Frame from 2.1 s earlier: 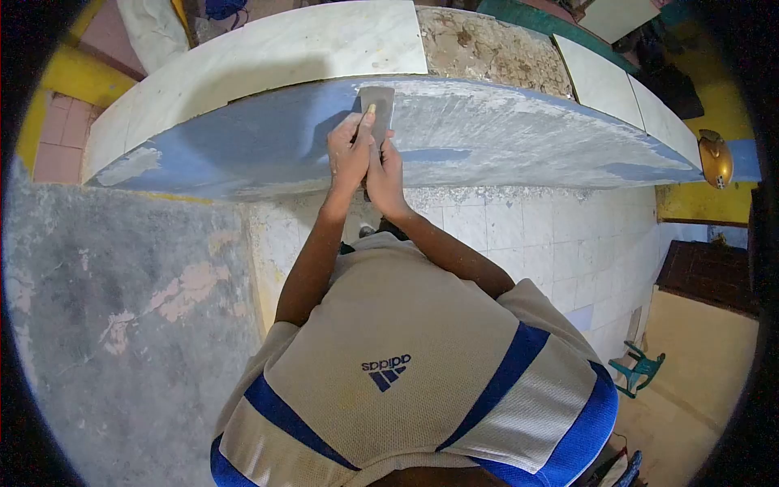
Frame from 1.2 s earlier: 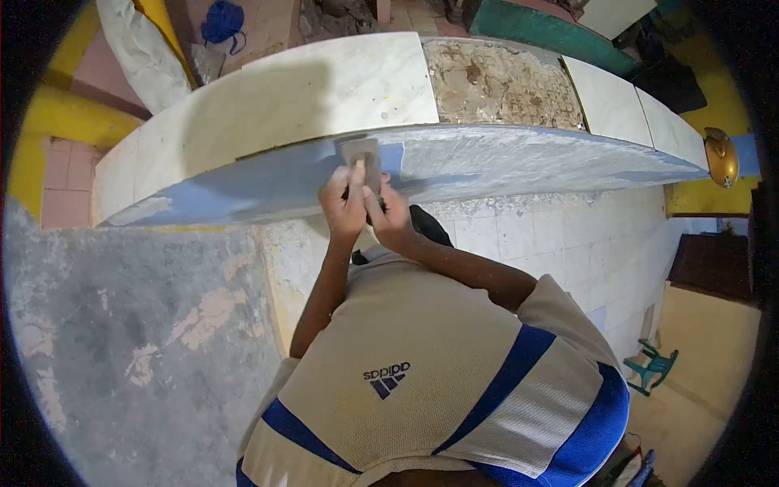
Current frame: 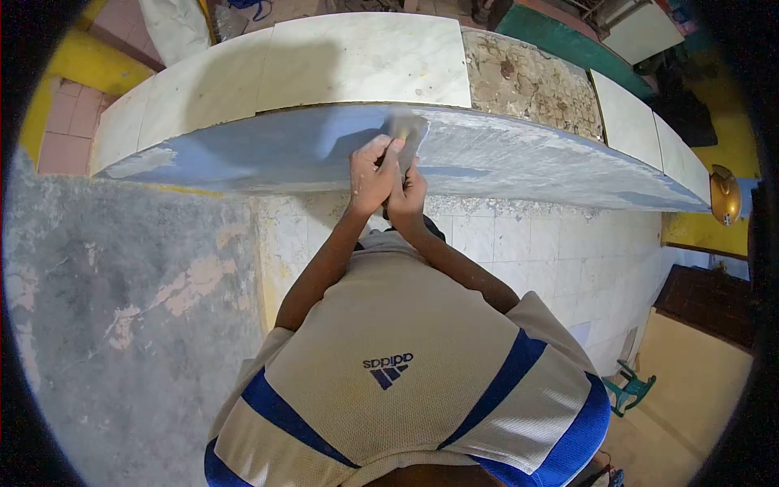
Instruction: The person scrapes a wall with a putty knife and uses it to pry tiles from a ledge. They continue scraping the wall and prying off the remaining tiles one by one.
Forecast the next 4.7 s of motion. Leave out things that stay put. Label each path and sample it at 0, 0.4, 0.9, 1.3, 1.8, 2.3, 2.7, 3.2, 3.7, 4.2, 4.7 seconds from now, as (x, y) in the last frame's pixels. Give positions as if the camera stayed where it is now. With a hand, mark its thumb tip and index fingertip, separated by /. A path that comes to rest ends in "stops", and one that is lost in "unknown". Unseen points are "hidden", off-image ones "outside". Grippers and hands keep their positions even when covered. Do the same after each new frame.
metal putty knife with black handle: (404, 146) (400, 152) (404, 149) (407, 147) (373, 158) (412, 154) (407, 153) (404, 151) (397, 142) (401, 154) (401, 152)
left hand: (399, 139)/(394, 153) (397, 137)/(392, 155) (401, 137)/(394, 155) (401, 138)/(400, 151) (361, 154)/(378, 157) (408, 143)/(409, 162) (404, 142)/(400, 156) (399, 140)/(396, 149) (394, 128)/(391, 143) (399, 143)/(396, 149) (397, 139)/(396, 146)
right hand: (393, 166)/(385, 165) (385, 167)/(375, 175) (393, 167)/(384, 166) (394, 166)/(394, 158) (379, 186)/(377, 170) (408, 178)/(412, 165) (398, 176)/(403, 163) (390, 171)/(392, 153) (389, 159)/(400, 136) (394, 171)/(394, 156) (388, 169)/(386, 155)

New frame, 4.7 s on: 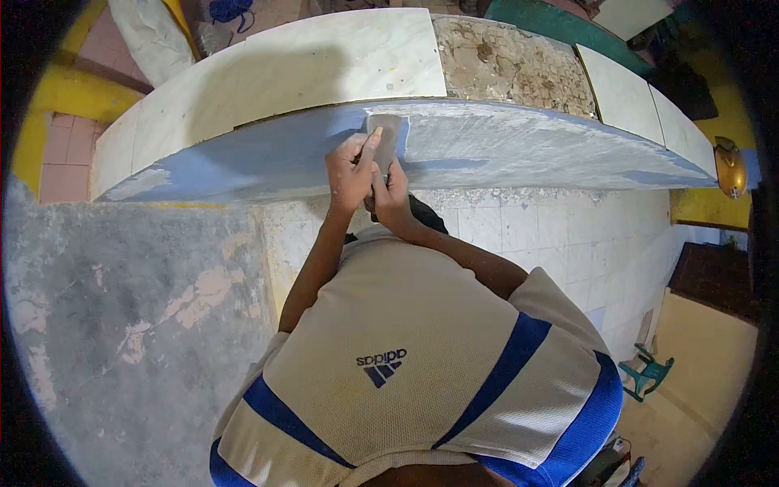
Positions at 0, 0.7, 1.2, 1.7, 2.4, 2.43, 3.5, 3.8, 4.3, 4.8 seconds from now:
metal putty knife with black handle: (383, 150) (349, 170) (433, 159) (441, 157) (432, 157) (432, 157) (416, 151) (387, 147) (428, 152) (423, 151)
left hand: (376, 137)/(377, 144) (326, 162)/(327, 175) (408, 140)/(431, 146) (415, 135)/(430, 138) (394, 132)/(414, 138) (396, 132)/(417, 138) (380, 131)/(397, 135) (353, 136)/(374, 135) (382, 129)/(400, 132) (384, 132)/(400, 137)
right hand: (373, 168)/(370, 154) (362, 195)/(360, 161) (445, 192)/(438, 165) (457, 187)/(451, 161) (449, 180)/(436, 154) (451, 179)/(439, 154) (441, 184)/(431, 156) (417, 171)/(403, 145) (447, 174)/(433, 146) (444, 176)/(429, 146)

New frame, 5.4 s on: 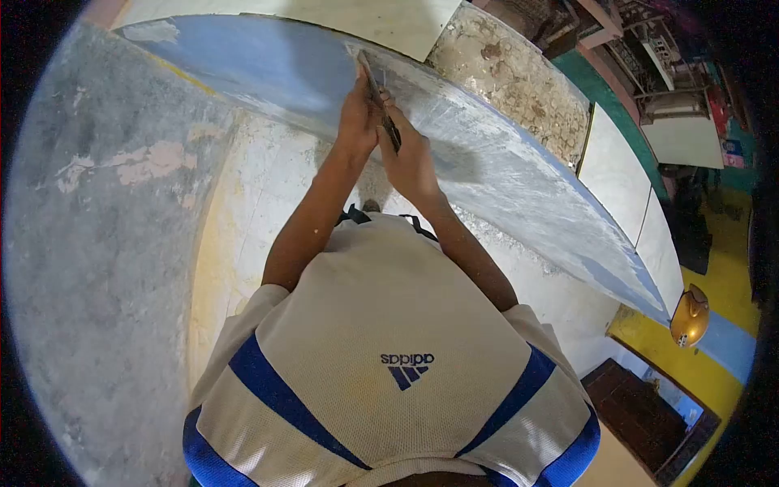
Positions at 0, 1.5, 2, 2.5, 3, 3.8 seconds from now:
metal putty knife with black handle: (380, 102) (344, 91) (347, 96) (351, 92) (353, 82) (356, 87)
left hand: (358, 68)/(376, 82) (346, 77)/(333, 89) (343, 84)/(340, 94) (345, 81)/(344, 90) (346, 68)/(334, 79) (348, 76)/(343, 83)
right hand: (381, 132)/(388, 102) (323, 113)/(307, 119) (327, 116)/(320, 110) (334, 107)/(328, 104) (336, 93)/(332, 90) (337, 101)/(332, 101)

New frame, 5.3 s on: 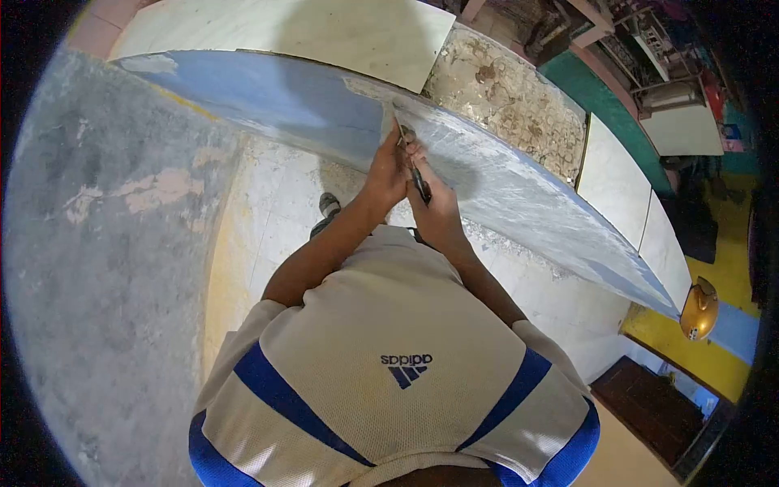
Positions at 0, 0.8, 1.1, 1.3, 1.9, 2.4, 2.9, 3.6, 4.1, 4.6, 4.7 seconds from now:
metal putty knife with black handle: (410, 158) (392, 144) (394, 143) (383, 137) (411, 141) (385, 142) (376, 135) (375, 140) (365, 129) (416, 162) (415, 160)
left hand: (390, 122)/(400, 131) (372, 113)/(382, 124) (371, 112)/(383, 124) (361, 107)/(373, 120) (392, 122)/(407, 131) (363, 111)/(378, 128) (355, 106)/(371, 122) (356, 109)/(367, 125) (338, 98)/(355, 119) (398, 130)/(411, 144) (397, 128)/(411, 143)
right hand: (408, 181)/(410, 155) (401, 176)/(401, 144) (398, 172)/(400, 144) (391, 168)/(389, 139) (415, 174)/(414, 143) (388, 166)/(388, 142) (378, 158)/(378, 137) (377, 168)/(378, 152) (370, 156)/(371, 134) (415, 182)/(417, 161) (415, 181)/(417, 161)

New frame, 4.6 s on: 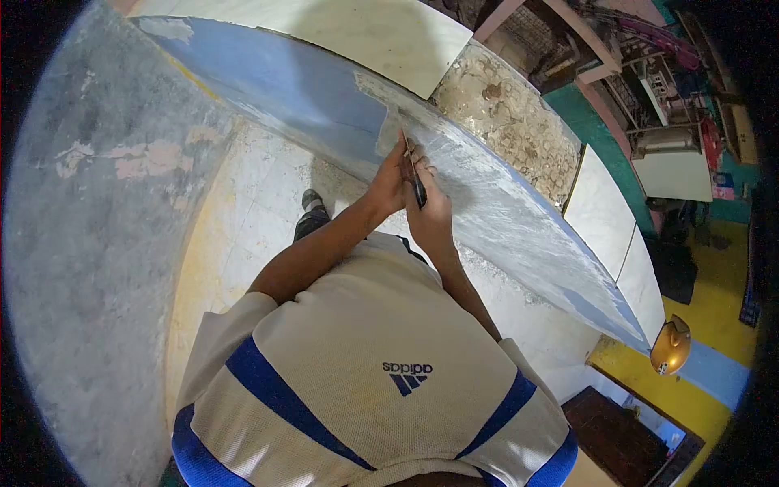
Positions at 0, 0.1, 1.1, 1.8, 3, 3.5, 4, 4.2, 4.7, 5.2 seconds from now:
metal putty knife with black handle: (411, 167) (411, 165) (388, 151) (379, 143) (381, 134) (374, 137) (353, 129) (362, 136) (359, 120) (356, 119)
left hand: (399, 133)/(410, 149) (398, 131)/(409, 148) (375, 117)/(388, 134) (366, 111)/(378, 136) (361, 98)/(378, 118) (357, 101)/(373, 123) (346, 99)/(357, 121) (363, 119)/(366, 133) (356, 108)/(352, 121) (352, 105)/(347, 115)
right hand: (409, 186)/(413, 165) (408, 185)/(412, 166) (380, 171)/(388, 160) (370, 173)/(376, 163) (377, 153)/(377, 139) (370, 163)/(377, 142) (354, 153)/(363, 133) (345, 162)/(342, 162) (330, 144)/(331, 139) (327, 136)/(332, 131)

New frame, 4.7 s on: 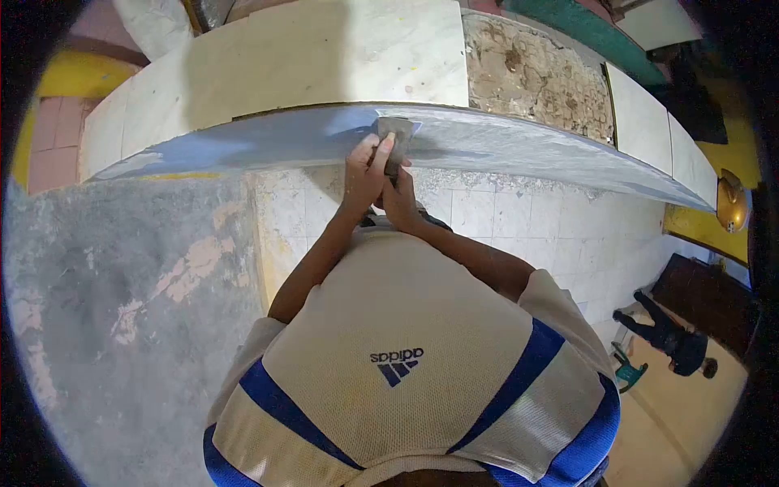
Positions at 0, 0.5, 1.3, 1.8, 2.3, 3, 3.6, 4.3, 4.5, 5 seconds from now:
metal putty knife with black handle: (393, 144) (392, 146) (393, 148) (388, 147) (385, 149) (384, 162) (441, 179) (462, 172) (473, 167) (462, 162)
left hand: (391, 140)/(392, 153) (387, 140)/(387, 151) (389, 140)/(392, 156) (385, 137)/(383, 154) (384, 137)/(383, 152) (378, 179)/(378, 167) (397, 206)/(388, 194) (489, 181)/(431, 140) (496, 175)/(436, 141) (482, 164)/(426, 136)
right hand: (376, 178)/(372, 171) (370, 174)/(370, 164) (377, 177)/(379, 158) (367, 180)/(365, 179) (359, 177)/(356, 169) (381, 187)/(378, 182) (448, 208)/(447, 173) (467, 189)/(461, 157) (479, 187)/(469, 154) (473, 184)/(459, 151)

